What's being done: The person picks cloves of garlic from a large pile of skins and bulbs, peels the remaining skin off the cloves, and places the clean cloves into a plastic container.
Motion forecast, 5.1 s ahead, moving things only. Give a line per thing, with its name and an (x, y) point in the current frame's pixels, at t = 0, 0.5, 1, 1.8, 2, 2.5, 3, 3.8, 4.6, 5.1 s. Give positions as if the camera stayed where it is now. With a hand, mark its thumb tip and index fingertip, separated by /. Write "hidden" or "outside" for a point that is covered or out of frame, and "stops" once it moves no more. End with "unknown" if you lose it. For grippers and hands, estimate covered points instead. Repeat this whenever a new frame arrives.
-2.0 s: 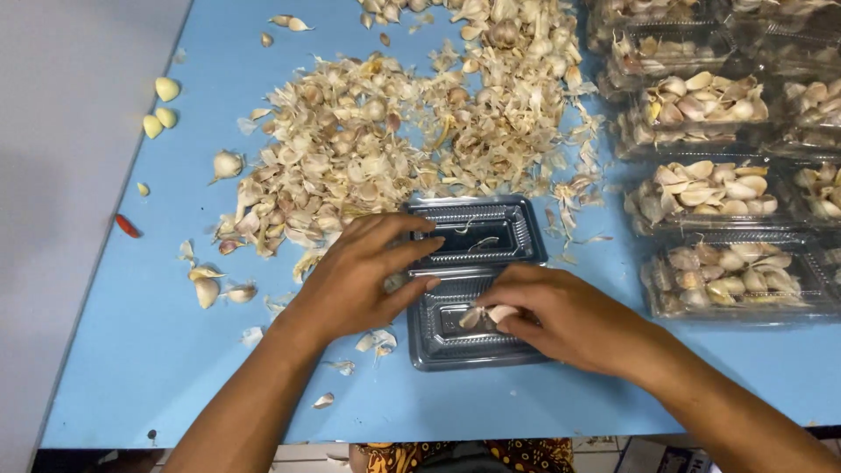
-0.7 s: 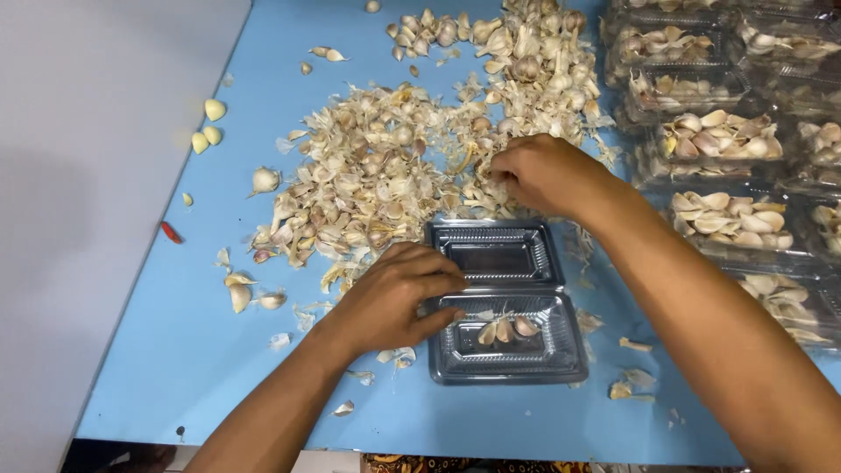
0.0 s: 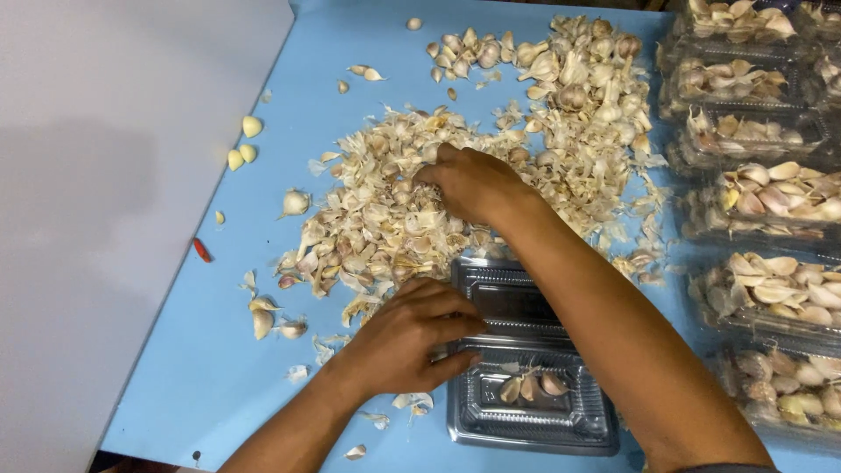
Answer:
cream garlic clove: hidden hidden hidden (542, 389) (545, 396) (553, 415) stops
pale pointed garlic clove: hidden hidden hidden hidden hidden hidden hidden (402, 157) (395, 198) (436, 244)
left hand: (482, 358)/(486, 331) (485, 349)/(488, 324) (484, 349)/(488, 325) (478, 329)/(482, 305) (468, 313)/(465, 290) (404, 240)/(418, 210) (415, 209)/(406, 167) (400, 169)/(419, 158) (419, 207)/(419, 183) (450, 264)/(468, 233)
right hand: (460, 195)/(417, 181) (458, 197)/(437, 181) (460, 169)/(450, 174) (558, 445)/(539, 425) (567, 437)/(534, 403) (567, 452)/(546, 400) (574, 432)/(564, 408) (575, 434)/(562, 411) (576, 440)/(566, 405) (576, 439)/(571, 402)

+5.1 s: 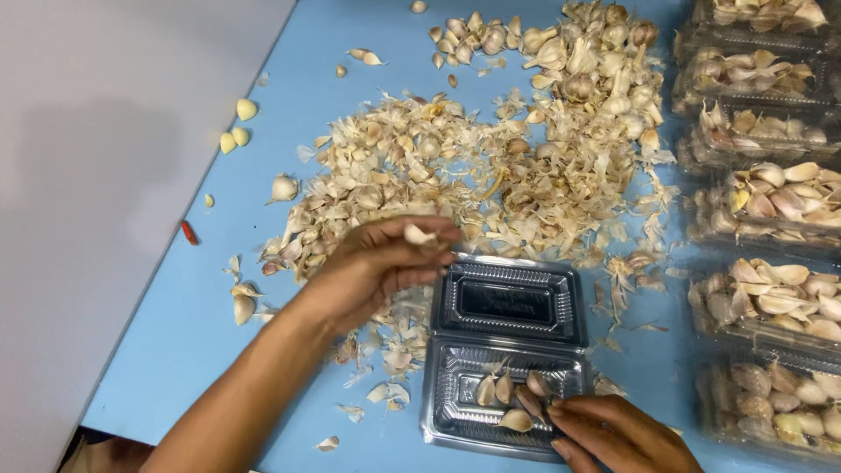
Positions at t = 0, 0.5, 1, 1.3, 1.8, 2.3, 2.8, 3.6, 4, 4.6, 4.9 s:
pale pointed garlic clove: (419, 235) (435, 289) (453, 350) (462, 382) stops
small white garlic bulb: hidden hidden hidden hidden hidden hidden hidden hidden hidden (410, 208) (421, 179)
left hand: (429, 256)/(451, 225) (497, 380)/(537, 371) (489, 380)/(485, 376) (456, 355)/(450, 358) (469, 360)/(460, 374) (395, 303)/(399, 292) (391, 268)/(398, 241) (387, 271)/(392, 253) (392, 265)/(412, 228) (402, 274)/(407, 244) (395, 266)/(399, 233)
right hand: (554, 444)/(551, 406) (529, 438)/(529, 407) (554, 414)/(551, 391) (550, 420)/(544, 393) (548, 433)/(538, 404) (585, 453)/(577, 416) (482, 268)/(473, 261) (427, 172)/(417, 178) (434, 204)/(417, 191) (423, 225)/(397, 202) (420, 199)/(402, 188)

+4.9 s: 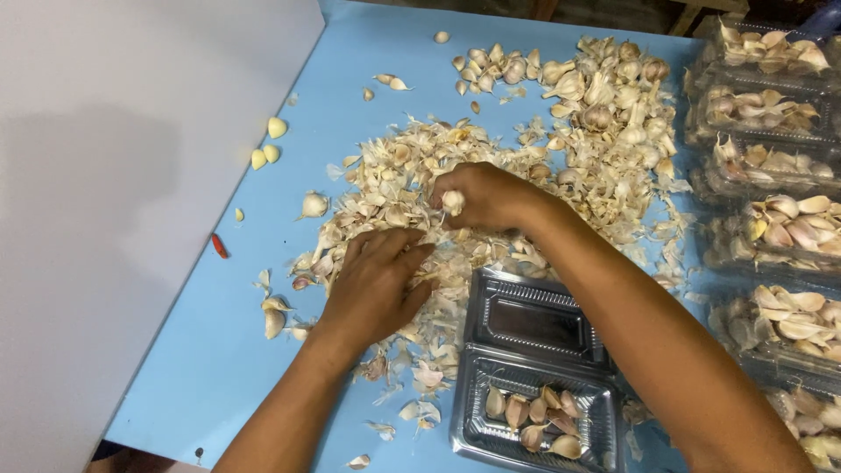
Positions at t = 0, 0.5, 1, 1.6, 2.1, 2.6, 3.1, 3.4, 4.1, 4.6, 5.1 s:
small white garlic bulb: (452, 202) (456, 191) hidden hidden hidden hidden hidden hidden hidden hidden (519, 203)
beige garlic clove: hidden hidden hidden hidden hidden (364, 219) (408, 252) (483, 361) (547, 403) stops
left hand: (427, 287)/(431, 255) (412, 255)/(409, 230) (421, 278)/(427, 261) (384, 251)/(395, 221) (374, 251)/(375, 226) (364, 225)/(371, 213) (415, 264)/(424, 247) (491, 356)/(501, 362) (504, 362)/(512, 356) (422, 291)/(425, 269) (432, 290)/(433, 268)
right hand: (452, 222)/(432, 211) (457, 208)/(448, 199) (472, 227)/(441, 222) (470, 245)/(461, 233) (461, 245)/(449, 236) (480, 231)/(460, 212) (476, 214)/(477, 220) (464, 234)/(452, 221) (459, 253)/(441, 224) (488, 207)/(483, 204) (562, 262)/(558, 246)

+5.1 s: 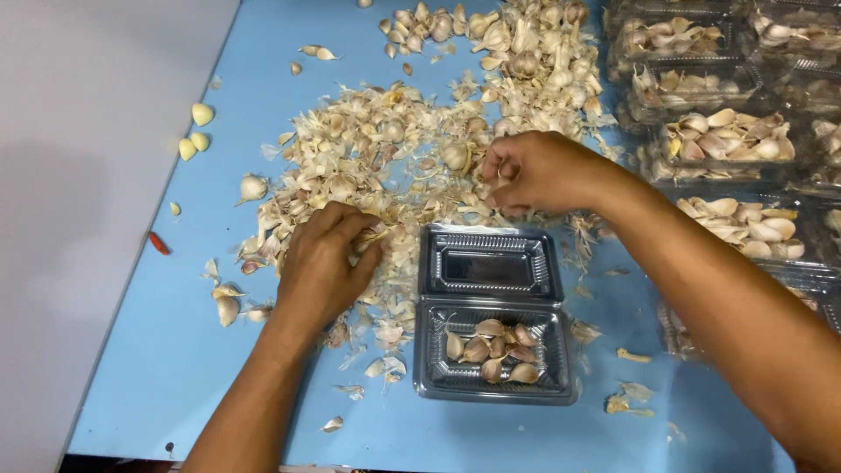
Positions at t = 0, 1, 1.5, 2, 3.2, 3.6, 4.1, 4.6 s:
clear plastic clamshell container: (493, 310) (493, 310) (493, 310) (512, 337) (504, 304) stops
slender garlic clove: hidden hidden (482, 220) (467, 212) (472, 320) stops
plump garlic clove with thin stem: (261, 310) (261, 310) (261, 310) (261, 310) hidden (264, 307) (287, 310) (365, 321)
left hand: (379, 247)/(377, 226) (444, 243)/(448, 221) (479, 224)/(490, 223) (487, 216)/(494, 197) (296, 315)/(281, 296) (264, 318)/(260, 301) (295, 319)/(282, 296) (502, 342)/(496, 334)
right hand: (498, 200)/(493, 186) (554, 401)/(538, 360) (564, 406)/(556, 372) (554, 380)/(552, 345) (549, 372)/(546, 329) stops

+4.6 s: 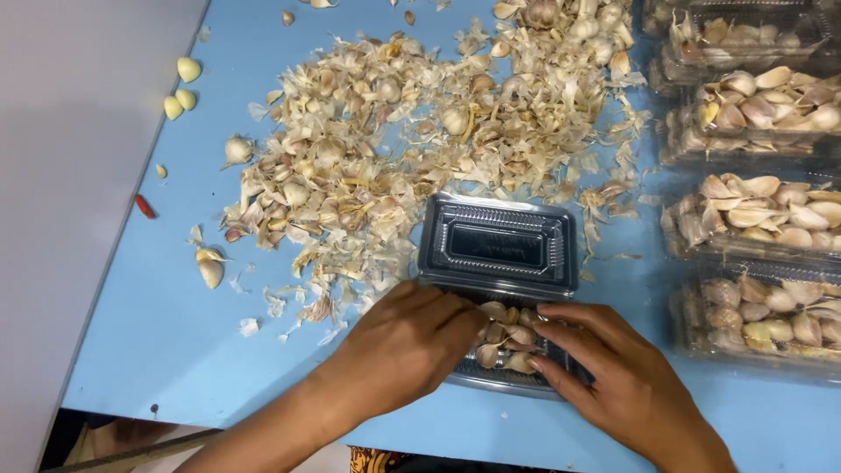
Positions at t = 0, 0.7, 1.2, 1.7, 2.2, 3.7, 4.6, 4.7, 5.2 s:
plump garlic clove with thin stem: (343, 299) (469, 324) (469, 324) (469, 324) (469, 324) (469, 324) (469, 324) (469, 324) hidden
small pinkish garlic clove: hidden hidden hidden (251, 208) (393, 275) (440, 326) (440, 326) (440, 326) hidden
large garlic clove with loose skin: hidden hidden hidden hidden hidden (293, 191) (302, 186) (318, 190) (535, 312)
left hand: (479, 333)/(474, 323) (273, 229)/(280, 219) (273, 223)/(280, 218) (259, 214)/(256, 188) (398, 293)/(415, 257) (379, 298)/(387, 269) (318, 194)/(312, 177) (332, 205)/(328, 186) (513, 342)/(526, 334)
right hand: (536, 367)/(536, 325) (537, 369)/(535, 324) (537, 369)/(536, 324) (538, 369)/(534, 323) (539, 370)/(535, 321) (516, 411)/(510, 343) (516, 398)/(514, 347) (518, 394)/(514, 342) (540, 334)/(526, 290)

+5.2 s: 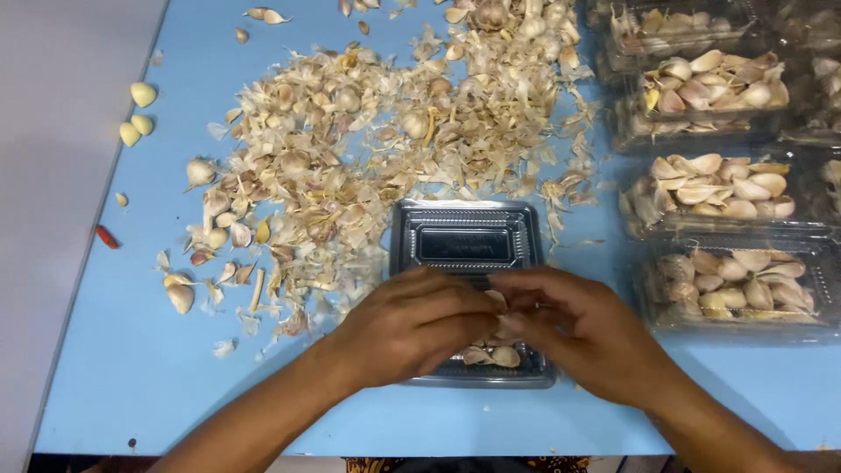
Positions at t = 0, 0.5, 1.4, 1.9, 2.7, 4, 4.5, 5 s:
large garlic clove with loose skin: (495, 304) (472, 308) (479, 316) (499, 306) (485, 324) (479, 357) (475, 369) (479, 353)
left hand: (479, 335)/(492, 325) (452, 330)/(457, 310) (473, 353)/(452, 309) (440, 300)/(418, 265) (482, 338)/(494, 326) (504, 387)/(470, 348) (499, 396)/(477, 380) (499, 378)/(508, 388)
right hand: (510, 324)/(493, 284) (494, 314)/(489, 303) (494, 336)/(490, 314) (504, 321)/(493, 287) (488, 357)/(486, 325) (482, 366)/(481, 349) (494, 376)/(494, 363) (501, 356)/(505, 346)

